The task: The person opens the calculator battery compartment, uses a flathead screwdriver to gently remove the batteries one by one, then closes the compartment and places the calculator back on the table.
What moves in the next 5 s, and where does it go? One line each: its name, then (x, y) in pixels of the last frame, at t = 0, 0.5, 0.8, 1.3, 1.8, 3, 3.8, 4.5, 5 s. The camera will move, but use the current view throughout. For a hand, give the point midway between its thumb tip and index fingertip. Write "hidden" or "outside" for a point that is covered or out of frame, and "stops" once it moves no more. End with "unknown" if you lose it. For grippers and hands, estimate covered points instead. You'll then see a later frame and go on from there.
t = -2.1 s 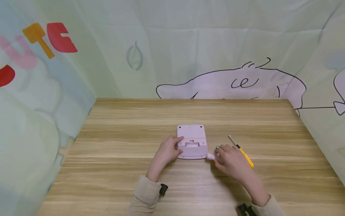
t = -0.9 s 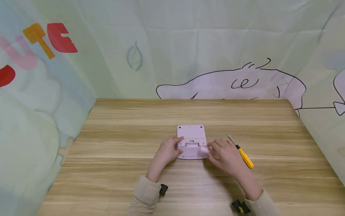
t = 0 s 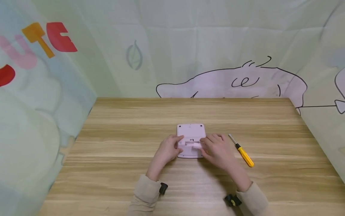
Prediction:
pink battery cover: (197, 146) (194, 143) (192, 143) (190, 143) (189, 143) (188, 142) (188, 142) (188, 142) (192, 142)
right hand: (194, 144) (190, 141) (188, 141) (186, 141) (185, 141) (185, 141) (185, 142) (185, 142) (189, 142)

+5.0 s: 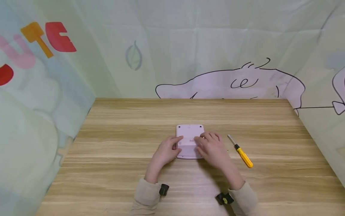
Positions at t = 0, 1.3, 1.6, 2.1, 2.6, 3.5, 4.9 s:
right hand: (188, 143) (197, 140) stops

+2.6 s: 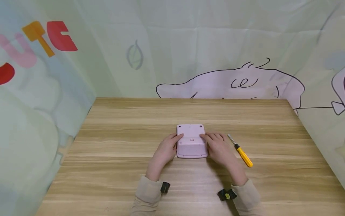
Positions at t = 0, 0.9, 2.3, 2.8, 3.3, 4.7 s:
right hand: (197, 139) (197, 139) (199, 138) (200, 136) (200, 135) (201, 132)

